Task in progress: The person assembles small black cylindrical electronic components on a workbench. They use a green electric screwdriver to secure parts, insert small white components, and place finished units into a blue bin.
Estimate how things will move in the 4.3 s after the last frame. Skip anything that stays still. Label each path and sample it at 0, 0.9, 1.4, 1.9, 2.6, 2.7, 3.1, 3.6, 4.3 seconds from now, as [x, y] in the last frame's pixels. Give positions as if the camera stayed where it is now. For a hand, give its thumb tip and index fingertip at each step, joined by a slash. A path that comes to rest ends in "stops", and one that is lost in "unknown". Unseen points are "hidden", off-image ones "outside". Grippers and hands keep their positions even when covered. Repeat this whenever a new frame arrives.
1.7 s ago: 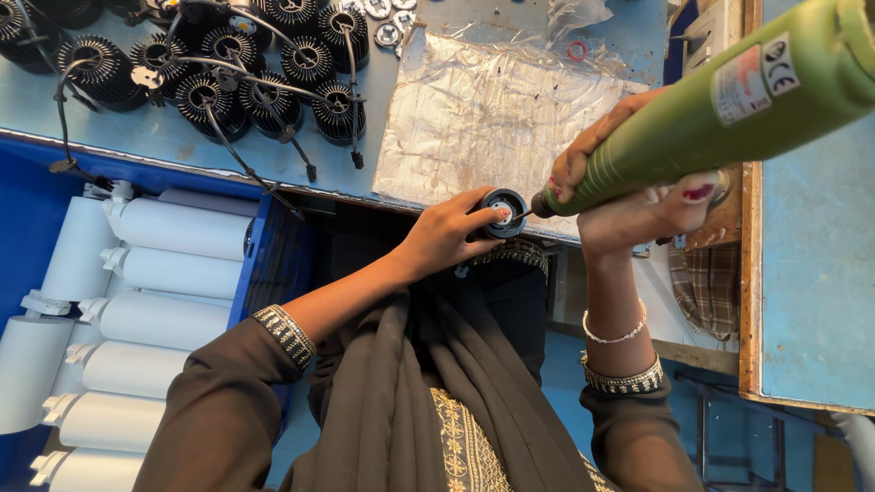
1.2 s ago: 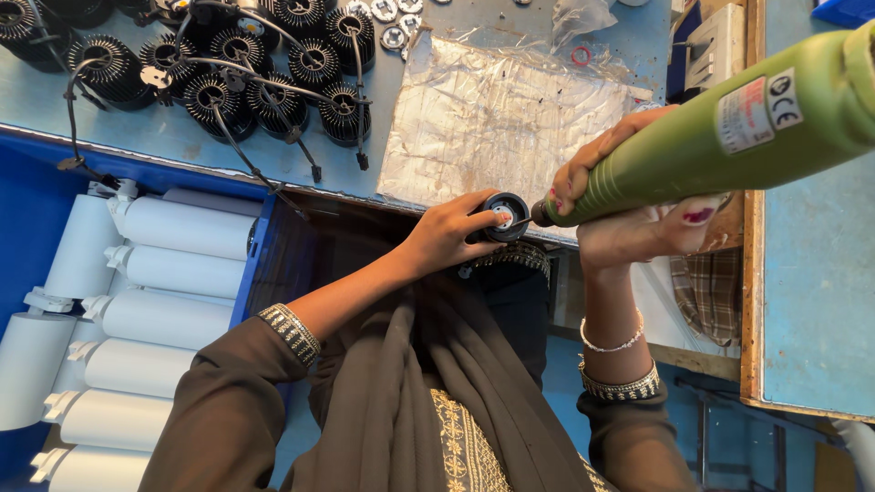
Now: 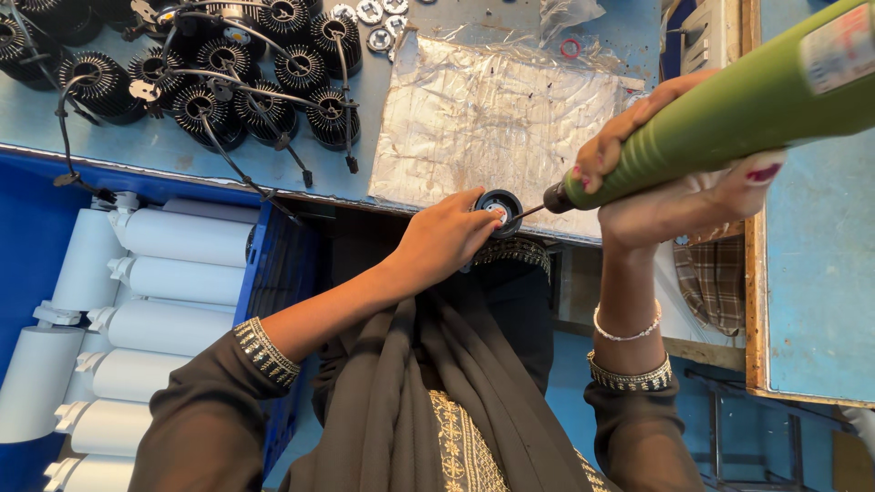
green electric screwdriver: [725, 116] [765, 104] [734, 66] stops
black cylindrical housing with white LED insert: [498, 213] [508, 219] [505, 224] [510, 228] [508, 228] [508, 227] [509, 229] [511, 226] [511, 221]
right hand: [774, 175]/[659, 116] outside/[753, 101] [605, 219]/[693, 175] [482, 248]/[513, 194] [480, 249]/[512, 195] [480, 249]/[512, 195] [480, 246]/[511, 195] [479, 245]/[511, 196] [519, 229]/[525, 222]

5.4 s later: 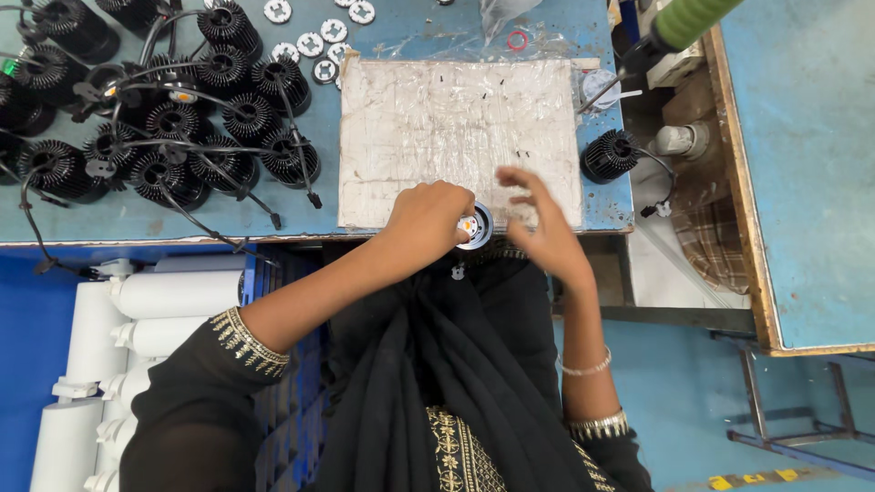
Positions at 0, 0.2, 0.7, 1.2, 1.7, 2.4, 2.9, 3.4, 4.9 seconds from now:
tiny black screw: hidden [510, 163] [510, 163] [510, 163] [510, 163] [510, 163] [510, 163] [510, 163] [466, 213]
left hand: [464, 236]/[465, 213] [464, 238]/[465, 214] [465, 245]/[464, 209] [469, 242]/[461, 209] [465, 239]/[465, 212] [466, 240]/[467, 213] [467, 237]/[471, 209] [468, 233]/[469, 210] [472, 218]/[470, 209]
right hand: [506, 222]/[505, 171] [459, 264]/[475, 197] [466, 256]/[473, 201] [467, 254]/[472, 200] [462, 253]/[469, 200] [462, 251]/[474, 199] [453, 246]/[477, 197] [522, 186]/[519, 163] [477, 223]/[472, 188]

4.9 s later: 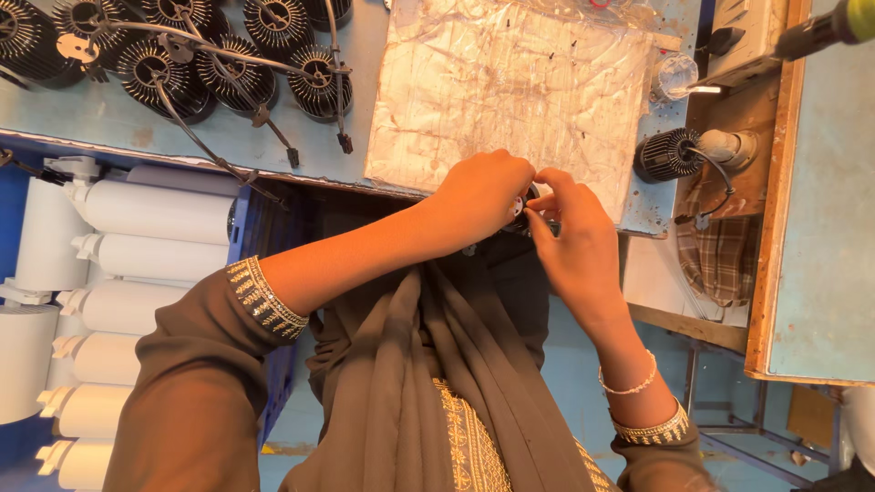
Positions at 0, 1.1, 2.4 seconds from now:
green electric screwdriver: [845, 23] [845, 23] [819, 164]
right hand: [530, 215]/[538, 177] [687, 192]/[712, 149] outside/[829, 145]

